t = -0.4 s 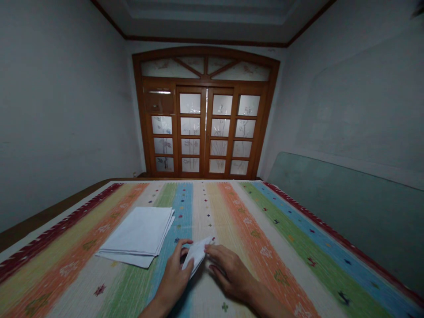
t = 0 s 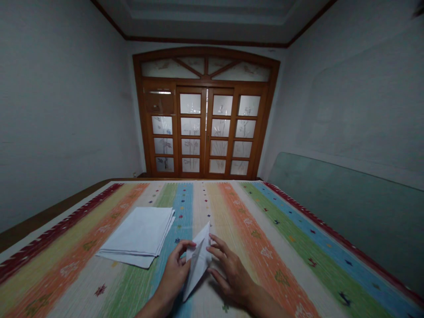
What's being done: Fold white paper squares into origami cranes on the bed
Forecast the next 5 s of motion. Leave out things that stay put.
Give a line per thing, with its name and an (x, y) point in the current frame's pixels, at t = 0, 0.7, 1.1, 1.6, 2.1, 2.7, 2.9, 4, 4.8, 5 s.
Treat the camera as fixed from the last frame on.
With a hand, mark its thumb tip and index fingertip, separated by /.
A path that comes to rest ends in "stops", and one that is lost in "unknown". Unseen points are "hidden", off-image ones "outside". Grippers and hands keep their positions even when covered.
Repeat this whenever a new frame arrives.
partly folded white paper crane: (199, 258) (199, 263) (202, 265) (201, 263) (202, 262) (202, 257) (202, 257) (204, 263) (209, 264) (208, 267)
left hand: (199, 256)/(195, 248) (202, 261)/(197, 254) (199, 255)/(198, 256) (199, 257)/(199, 253) (195, 266)/(200, 252) (202, 256)/(202, 258) (201, 256)/(198, 250) (194, 256)/(194, 245) (196, 258)/(197, 247) (195, 256)/(194, 247)
right hand: (213, 270)/(207, 251) (210, 260)/(210, 245) (208, 261)/(210, 255) (205, 280)/(202, 254) (207, 265)/(204, 258) (209, 256)/(207, 260) (208, 256)/(207, 257) (216, 257)/(208, 256) (212, 259)/(207, 259) (213, 261)/(206, 263)

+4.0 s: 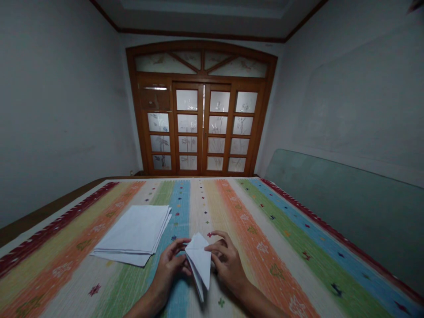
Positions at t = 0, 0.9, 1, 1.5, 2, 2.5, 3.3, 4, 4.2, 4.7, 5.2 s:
left hand: (190, 253)/(190, 242) (192, 255)/(194, 244) (191, 253)/(190, 244) (192, 256)/(194, 258) (192, 254)/(190, 242) (196, 264)/(198, 254) (198, 259)/(194, 254) (190, 258)/(195, 263) (193, 263)/(199, 261) (184, 263)/(197, 264) (180, 264)/(195, 266)
right hand: (212, 253)/(204, 253) (208, 256)/(203, 256) (209, 258)/(202, 260) (205, 266)/(200, 259) (206, 280)/(196, 251) (206, 272)/(202, 257) (205, 258)/(204, 257) (212, 257)/(209, 260) (215, 257)/(210, 259) (213, 263)/(207, 259) (214, 261)/(204, 264)

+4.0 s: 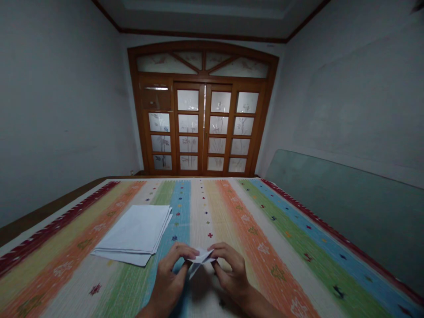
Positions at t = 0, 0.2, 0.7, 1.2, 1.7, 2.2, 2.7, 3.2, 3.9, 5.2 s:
partly folded white paper crane: (201, 260) (202, 259) (200, 261) (200, 260) (199, 259) (200, 260) (200, 269) (200, 269) (201, 260) (200, 264)
left hand: (191, 258)/(196, 263) (193, 264)/(200, 262) (185, 264)/(198, 265) (180, 265)/(196, 266) (191, 265)/(192, 245) (186, 267)/(196, 266) (191, 269)/(194, 267) (188, 267)/(189, 256) (191, 255)/(193, 245) (188, 275)/(198, 268)
right hand: (213, 258)/(209, 261) (215, 258)/(211, 260) (214, 263)/(208, 259) (215, 262)/(205, 265) (208, 263)/(204, 246) (215, 263)/(205, 264) (210, 266)/(204, 261) (211, 265)/(206, 251) (213, 252)/(209, 249) (213, 269)/(200, 260)

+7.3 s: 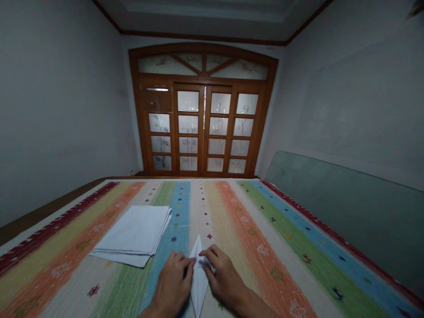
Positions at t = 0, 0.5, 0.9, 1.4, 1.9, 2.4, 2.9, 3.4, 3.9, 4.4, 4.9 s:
left hand: (192, 263)/(198, 264) (194, 264)/(199, 253) (193, 268)/(198, 258) (193, 269)/(203, 253) (194, 269)/(201, 248) (192, 268)/(205, 250) (195, 268)/(202, 249) (195, 271)/(202, 249) (193, 272)/(202, 249) (196, 272)/(202, 245) (198, 276)/(201, 245)
right hand: (206, 266)/(197, 259) (210, 266)/(202, 247) (211, 266)/(205, 248) (212, 263)/(207, 255) (209, 263)/(201, 251) (208, 264)/(199, 255) (206, 267)/(199, 267) (207, 272)/(198, 276) (209, 274)/(200, 266) (209, 277)/(198, 270) (207, 283)/(200, 279)

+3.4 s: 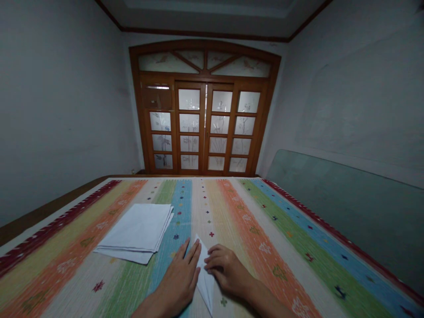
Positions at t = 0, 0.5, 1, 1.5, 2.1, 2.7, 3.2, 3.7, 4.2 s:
partly folded white paper crane: (203, 274) (204, 274) (203, 273) (203, 273) (204, 272) (203, 272) (203, 271) (203, 270) (204, 256)
left hand: (198, 268)/(205, 246) (196, 269)/(205, 247) (199, 269)/(204, 243) (200, 273)/(204, 243) (195, 272)/(200, 268) (196, 289)/(205, 266) (199, 283)/(208, 267) (193, 275)/(209, 267) (196, 265)/(208, 258)
right hand: (210, 269)/(201, 273) (211, 271)/(202, 263) (212, 274)/(201, 267) (210, 280)/(203, 276) (220, 274)/(203, 271) (216, 279)/(202, 272) (219, 281)/(203, 271) (216, 290)/(206, 274) (217, 263)/(209, 262)

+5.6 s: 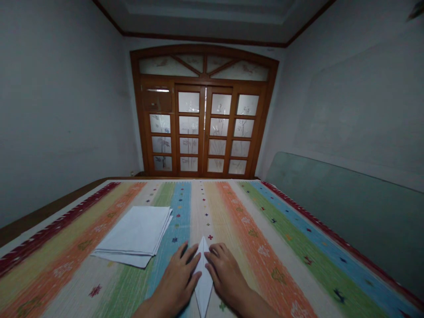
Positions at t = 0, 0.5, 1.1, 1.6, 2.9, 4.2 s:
left hand: (197, 273)/(204, 255) (200, 278)/(206, 247) (197, 269)/(204, 244) (196, 269)/(206, 245) (191, 274)/(206, 270) (195, 272)/(201, 271)
right hand: (209, 265)/(203, 257) (204, 274)/(200, 248) (202, 266)/(200, 243) (206, 267)/(201, 246) (209, 269)/(203, 271) (209, 277)/(202, 269)

